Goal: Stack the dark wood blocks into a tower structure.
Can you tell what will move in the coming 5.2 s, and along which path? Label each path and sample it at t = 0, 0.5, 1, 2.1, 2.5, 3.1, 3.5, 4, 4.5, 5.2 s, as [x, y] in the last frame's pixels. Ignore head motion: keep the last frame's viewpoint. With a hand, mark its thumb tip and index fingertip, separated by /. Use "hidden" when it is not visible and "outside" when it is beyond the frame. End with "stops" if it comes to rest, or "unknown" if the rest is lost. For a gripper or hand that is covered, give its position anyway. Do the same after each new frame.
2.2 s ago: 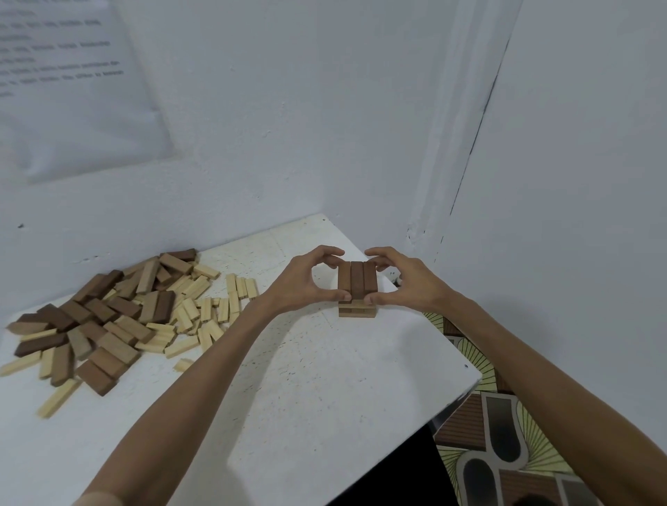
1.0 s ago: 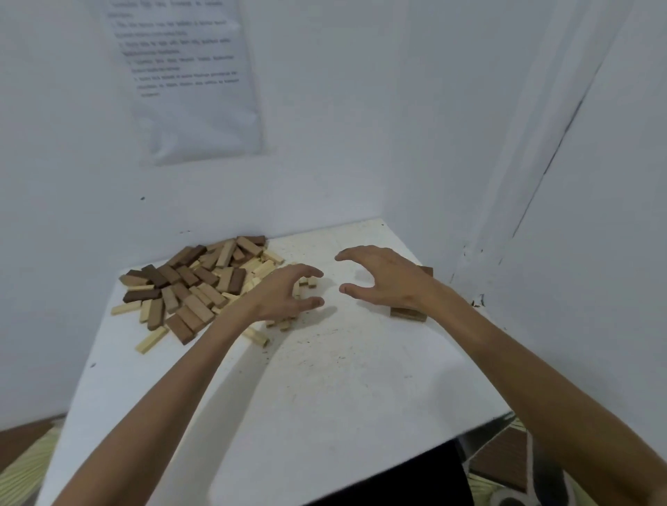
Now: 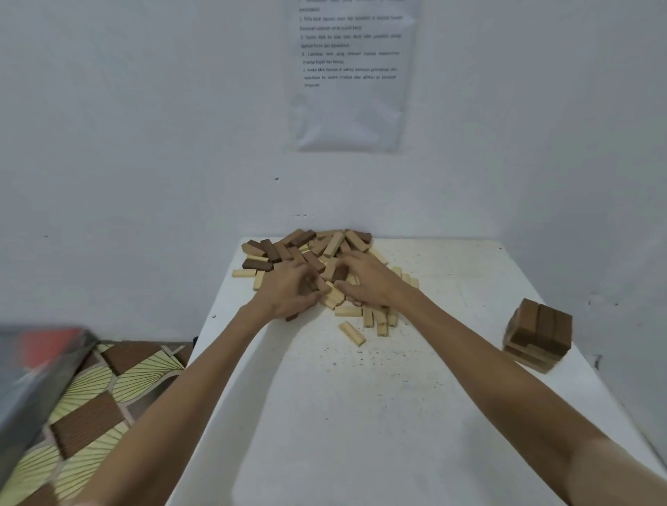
medium brown wooden block: [322, 285] [320, 284] [316, 281] [341, 381] [349, 376] [365, 368] stops
tan wooden block: [330, 268] [330, 268] hidden [363, 376] stops
dark brown wooden block: [341, 271] [345, 265] [332, 266] [371, 380] [380, 383] [369, 394] stops
left hand: [324, 294]/[314, 282] [327, 292]/[313, 279] [317, 291]/[311, 275] [341, 400]/[343, 368] [348, 397]/[352, 366] [361, 408]/[360, 361] [358, 401]/[353, 348] [360, 400]/[355, 351] [360, 402]/[355, 354] [353, 404]/[353, 375]
right hand: [337, 285]/[340, 272] [333, 276]/[337, 254] [325, 280]/[326, 263] [366, 403]/[367, 364] [379, 407]/[378, 371] [379, 402]/[379, 357] [374, 406]/[373, 357] [374, 406]/[372, 353] stops

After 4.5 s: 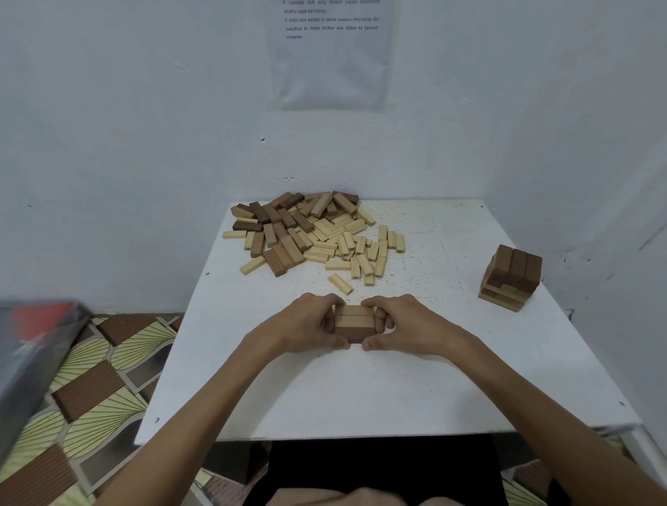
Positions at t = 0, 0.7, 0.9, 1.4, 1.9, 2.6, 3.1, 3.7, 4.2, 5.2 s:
medium brown wooden block: [354, 310] [355, 310] [356, 309] [380, 274] [454, 235] [524, 244] [526, 247] stops
tan wooden block: [354, 321] [355, 321] [356, 321] [380, 284] [453, 243] [523, 252] [525, 255] stops
dark brown wooden block: [354, 334] [355, 333] [355, 334] [379, 296] [450, 253] [519, 263] stops
left hand: [349, 342]/[344, 302] [342, 343]/[342, 318] [342, 343]/[341, 320] [367, 304]/[366, 281] [436, 258]/[440, 237] [499, 264]/[509, 243] [504, 266]/[514, 246] [508, 266]/[513, 247] [506, 265]/[510, 248] [499, 272]/[506, 248]
right hand: [361, 343]/[360, 300] [361, 342]/[361, 295] [369, 344]/[363, 308] [396, 306]/[393, 283] [465, 265]/[463, 243] [534, 274]/[535, 252] [536, 277]/[537, 257] [534, 280]/[536, 259] stops

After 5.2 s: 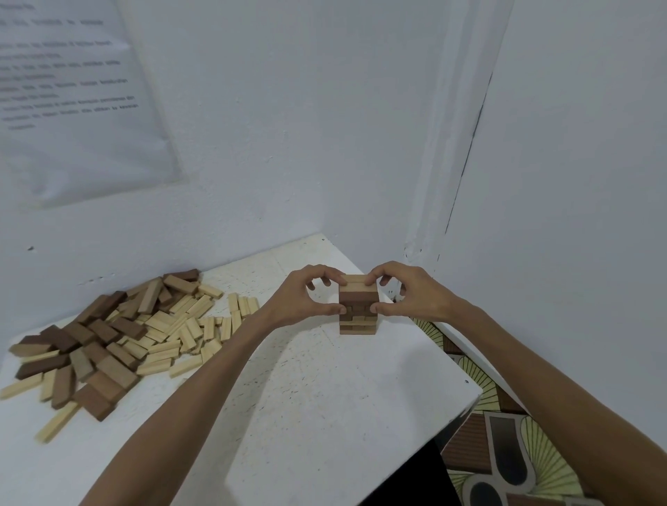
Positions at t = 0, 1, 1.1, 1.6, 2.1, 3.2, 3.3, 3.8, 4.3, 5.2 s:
grayish tan wooden block: [151, 295] [151, 295] [151, 295] [151, 295] [151, 295] hidden hidden hidden [163, 318] [178, 430]
medium brown wooden block: hidden hidden hidden hidden hidden hidden hidden hidden [154, 317] [198, 431]
light brown wooden block: [180, 284] [180, 284] [180, 284] [180, 284] [180, 284] [183, 282] [189, 280] [199, 283] [200, 306] [215, 441]
left hand: [344, 308]/[342, 284] [344, 310]/[340, 278] [339, 307]/[334, 275] [274, 311]/[275, 289] [180, 351]/[179, 331] [171, 288]/[156, 283] [181, 286]/[159, 284] [174, 292]/[165, 284] [165, 333]/[165, 307] [177, 437]/[181, 419]
right hand: [371, 306]/[369, 282] [364, 306]/[365, 268] [362, 301]/[361, 266] [297, 313]/[290, 284] [224, 334]/[217, 307] [191, 290]/[190, 279] [192, 288]/[194, 277] [204, 292]/[205, 282] [210, 313]/[208, 305] [236, 438]/[220, 432]

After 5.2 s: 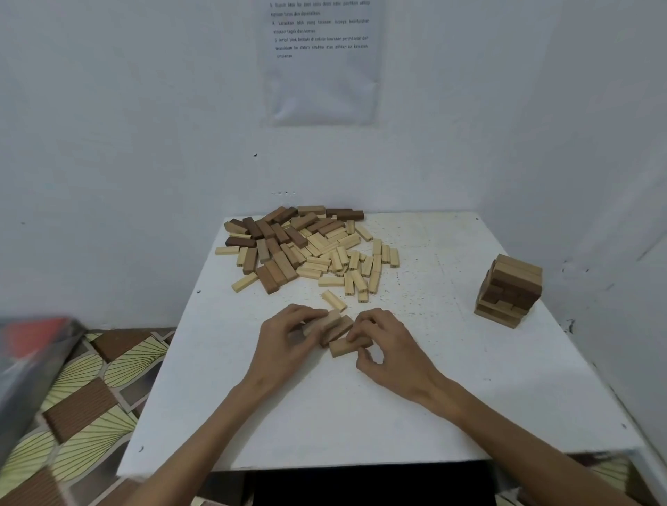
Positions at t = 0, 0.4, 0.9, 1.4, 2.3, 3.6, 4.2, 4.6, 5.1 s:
grayish tan wooden block: [323, 323] [323, 326] [333, 343] [330, 332] [361, 305] [505, 261] stops
medium brown wooden block: [337, 331] [334, 333] [345, 334] [344, 330] [375, 307] [521, 265] stops
light brown wooden block: [346, 345] [343, 343] [358, 332] [357, 329] [391, 308] [538, 270] [537, 273] stops
left hand: [322, 327]/[327, 316] [313, 335]/[324, 327] [335, 366]/[332, 312] [338, 353]/[331, 310] [368, 323]/[374, 294] [502, 281]/[513, 242] [506, 283]/[512, 246] [504, 290]/[510, 244] [496, 292]/[503, 249]
right hand: [361, 352]/[351, 341] [356, 347]/[350, 331] [360, 355]/[356, 309] [353, 352]/[345, 306] [381, 321]/[378, 292] [522, 286]/[534, 248] [520, 288]/[531, 252] [525, 294]/[537, 248] [528, 297]/[541, 253]

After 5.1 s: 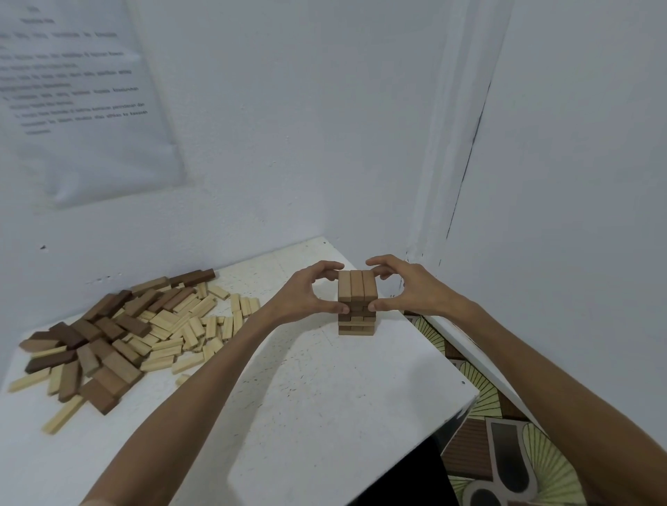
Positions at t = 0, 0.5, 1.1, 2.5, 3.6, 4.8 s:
left hand: [346, 311]/[342, 269] [346, 310]/[341, 268] [350, 301]/[345, 264] [294, 305]/[289, 272] [123, 388]/[111, 369] [120, 401]/[100, 375]
right hand: [370, 306]/[369, 264] [368, 307]/[367, 265] [365, 300]/[365, 261] [321, 289]/[316, 262] [170, 367]/[166, 343] [117, 361]/[125, 337]

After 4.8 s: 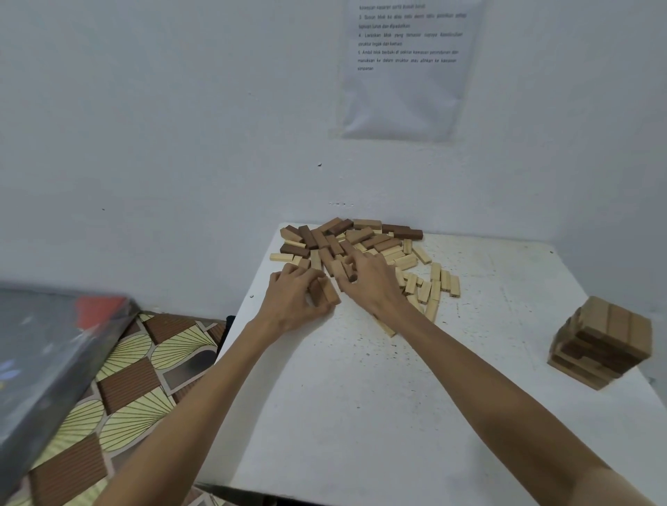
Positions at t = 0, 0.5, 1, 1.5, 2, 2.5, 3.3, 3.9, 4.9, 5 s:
reddish brown wooden block: [317, 295] [311, 297] [312, 298] [311, 298] [307, 302] [322, 332] [353, 355] [367, 351] [375, 356] [375, 356]
orange-brown wooden block: [330, 291] [330, 291] [330, 291] [330, 291] [332, 288] [355, 319] [383, 370] [385, 377] [387, 382] [387, 382]
light brown wooden block: [340, 272] [338, 271] [341, 271] [343, 272] [335, 281] [362, 316] [384, 360] [379, 364] stops
left hand: [335, 305]/[324, 278] [329, 308]/[318, 283] [328, 311]/[318, 285] [329, 313]/[318, 284] [318, 315]/[311, 292] [335, 346]/[329, 320] [356, 371]/[357, 340] [359, 361]/[370, 340] [380, 378]/[377, 362] [383, 383]/[377, 361]
right hand: [339, 274]/[347, 258] [331, 264]/[344, 264] [337, 277]/[346, 256] [340, 277]/[347, 263] [326, 292]/[337, 282] [364, 330]/[365, 315] [401, 372]/[396, 360] [391, 385]/[388, 364] [407, 374]/[400, 370] [404, 374]/[400, 365]

